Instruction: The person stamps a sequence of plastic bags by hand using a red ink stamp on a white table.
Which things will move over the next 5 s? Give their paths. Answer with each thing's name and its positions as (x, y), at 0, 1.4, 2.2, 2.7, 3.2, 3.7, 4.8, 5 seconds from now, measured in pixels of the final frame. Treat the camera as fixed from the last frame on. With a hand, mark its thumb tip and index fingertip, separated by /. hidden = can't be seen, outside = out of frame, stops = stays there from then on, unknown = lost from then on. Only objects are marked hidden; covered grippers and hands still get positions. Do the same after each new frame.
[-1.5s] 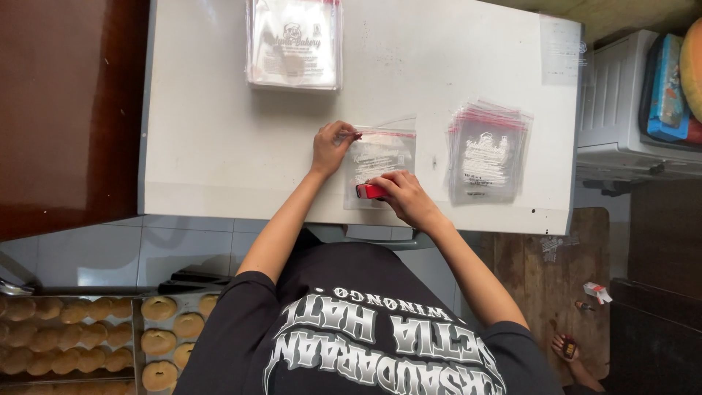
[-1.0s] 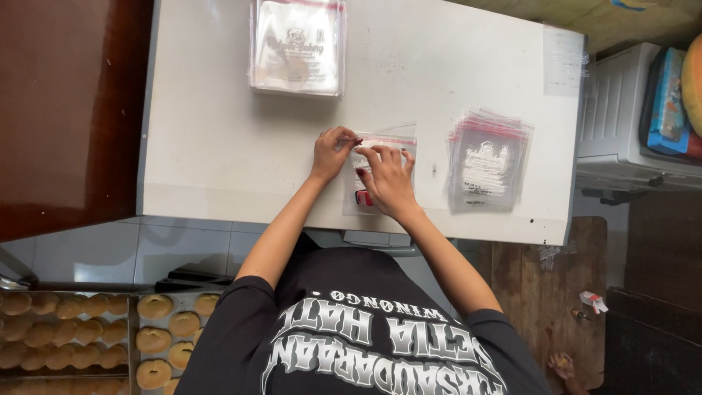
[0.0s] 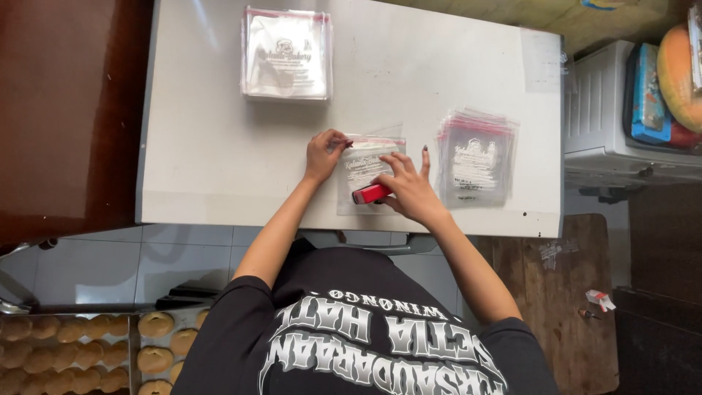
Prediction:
red ink stamp: (372, 194) (488, 152) (498, 166) (474, 167) (469, 170) (434, 190) (400, 183) (390, 185)
clear printed plastic bag: (372, 169) (460, 137) (480, 162) (476, 158) stops
left hand: (349, 147)/(345, 142) (337, 389)/(410, 366) (348, 143)/(343, 133) (349, 144)/(345, 134) (349, 143)/(346, 142) (357, 152)/(364, 136) (357, 143)/(359, 139) (359, 141)/(357, 138)
right hand: (383, 205)/(380, 179) (502, 161)/(497, 146) (502, 162)/(508, 161) (477, 168)/(483, 153) (468, 173)/(472, 159) (439, 195)/(435, 182) (406, 191)/(408, 178) (391, 195)/(395, 174)

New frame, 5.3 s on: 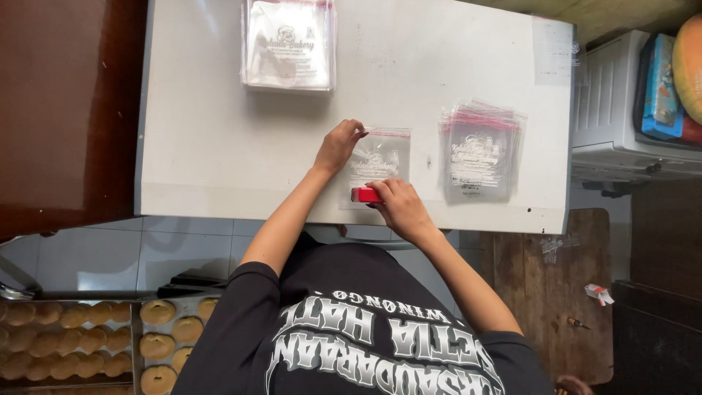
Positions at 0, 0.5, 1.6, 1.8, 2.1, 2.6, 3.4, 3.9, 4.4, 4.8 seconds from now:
red ink stamp: (367, 194) (365, 195) (359, 192) (402, 181) (427, 202) (481, 222) (521, 180) (517, 195) (478, 211) (417, 196)
clear printed plastic bag: (376, 168) (378, 167) (378, 166) (377, 167) (378, 167) (416, 150) (479, 139) (477, 158) stops
left hand: (364, 134)/(361, 130) (363, 133)/(360, 129) (362, 133)/(361, 130) (362, 132)/(361, 130) (363, 133)/(365, 130) (381, 174)/(378, 123) (359, 148)/(361, 131) (345, 151)/(341, 128) (351, 157)/(352, 141) (348, 155)/(347, 129)
right hand: (372, 202)/(370, 182) (370, 203)/(369, 184) (360, 175)/(370, 182) (418, 153)/(413, 165) (413, 167)/(417, 156) (464, 167)/(461, 173) (509, 146)/(503, 147) (502, 155)/(501, 170) (501, 174)/(472, 189) (436, 189)/(424, 182)

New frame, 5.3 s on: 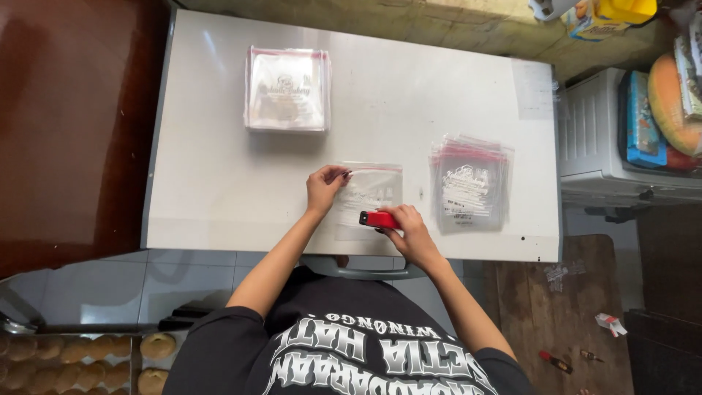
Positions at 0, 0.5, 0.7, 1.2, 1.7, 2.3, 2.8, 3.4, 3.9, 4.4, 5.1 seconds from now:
red ink stamp: (380, 219) (361, 223) (355, 225) (352, 225) (356, 220) (410, 196) (446, 185) (490, 186) (499, 187) (481, 189) (418, 199)
clear printed plastic bag: (369, 200) (367, 196) (365, 196) (367, 196) (369, 195) (387, 187) (423, 173) (466, 184) stops
left hand: (344, 177)/(347, 166) (347, 175)/(344, 170) (346, 176)/(344, 170) (346, 177)/(345, 170) (346, 176)/(345, 169) (359, 164)/(353, 160) (378, 147)/(375, 140) (343, 169)/(340, 159) (356, 176)/(351, 172) (352, 184)/(347, 179) (357, 172)/(360, 163)
right hand: (379, 228)/(379, 209) (364, 233)/(358, 216) (360, 233)/(353, 215) (357, 229)/(352, 216) (370, 220)/(365, 209) (416, 191)/(412, 180) (459, 174)/(457, 168) (494, 172)/(495, 175) (504, 176)/(510, 178) (486, 178)/(490, 178) (426, 206)/(421, 185)

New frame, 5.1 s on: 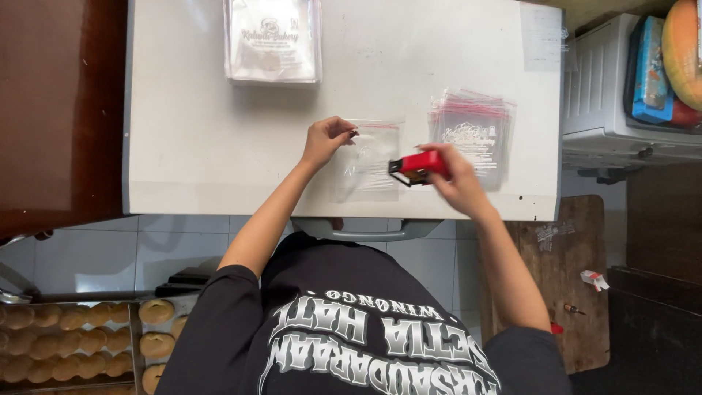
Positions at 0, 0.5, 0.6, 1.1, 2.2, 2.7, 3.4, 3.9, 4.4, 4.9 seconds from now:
red ink stamp: (418, 167) (363, 192) (362, 193) (359, 193) (459, 145) (495, 148) (395, 166) (395, 165) (385, 164) (362, 174)
clear printed plastic bag: (369, 159) (369, 156) (369, 155) (370, 160) (445, 138) (471, 151) stops
clear printed plastic bag: hidden hidden hidden hidden (366, 164) (366, 164) (371, 147) (368, 144) stops
left hand: (351, 136)/(354, 127) (350, 136)/(355, 128) (350, 136)/(354, 128) (351, 137)/(356, 129) (353, 121)/(350, 99) (349, 134)/(344, 128) (351, 119)/(346, 115) (345, 113)/(349, 111) (340, 117)/(344, 114) (337, 120)/(345, 118)
right hand: (425, 174)/(421, 151) (368, 200)/(357, 184) (367, 200)/(356, 184) (364, 192)/(360, 185) (462, 142)/(462, 125) (498, 138)/(504, 133) (403, 174)/(399, 155) (400, 175)/(397, 154) (392, 173)/(385, 152) (370, 181)/(361, 163)

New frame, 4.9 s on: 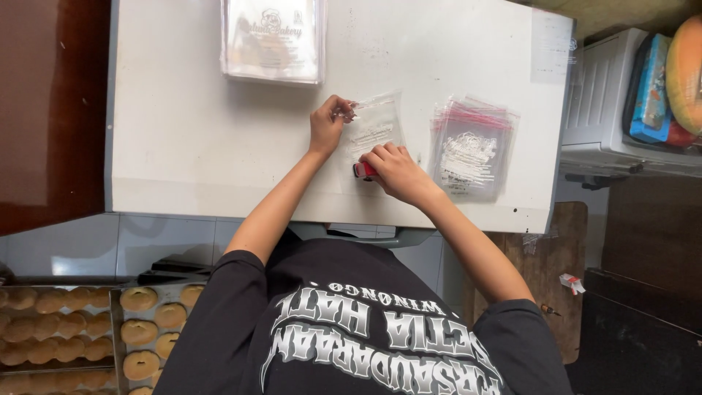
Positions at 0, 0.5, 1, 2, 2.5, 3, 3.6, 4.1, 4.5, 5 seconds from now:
red ink stamp: (365, 170) (363, 169) (360, 170) (508, 142) (484, 143) (356, 179) (352, 177) (354, 182) (353, 180) (408, 151)
clear printed plastic bag: (372, 136) (372, 135) (373, 142) (475, 151) stops
left hand: (341, 114)/(350, 112) (342, 114)/(351, 112) (344, 113)/(352, 113) (349, 124)/(344, 102) (355, 127)/(355, 111) stops
right hand: (373, 178)/(365, 159) (371, 176)/(361, 157) (366, 169)/(366, 159) (509, 132)/(511, 126) (479, 152)/(489, 139) (364, 187)/(356, 168) (359, 184)/(352, 167) (361, 189)/(354, 170) (361, 183)/(358, 174) (407, 153)/(409, 137)

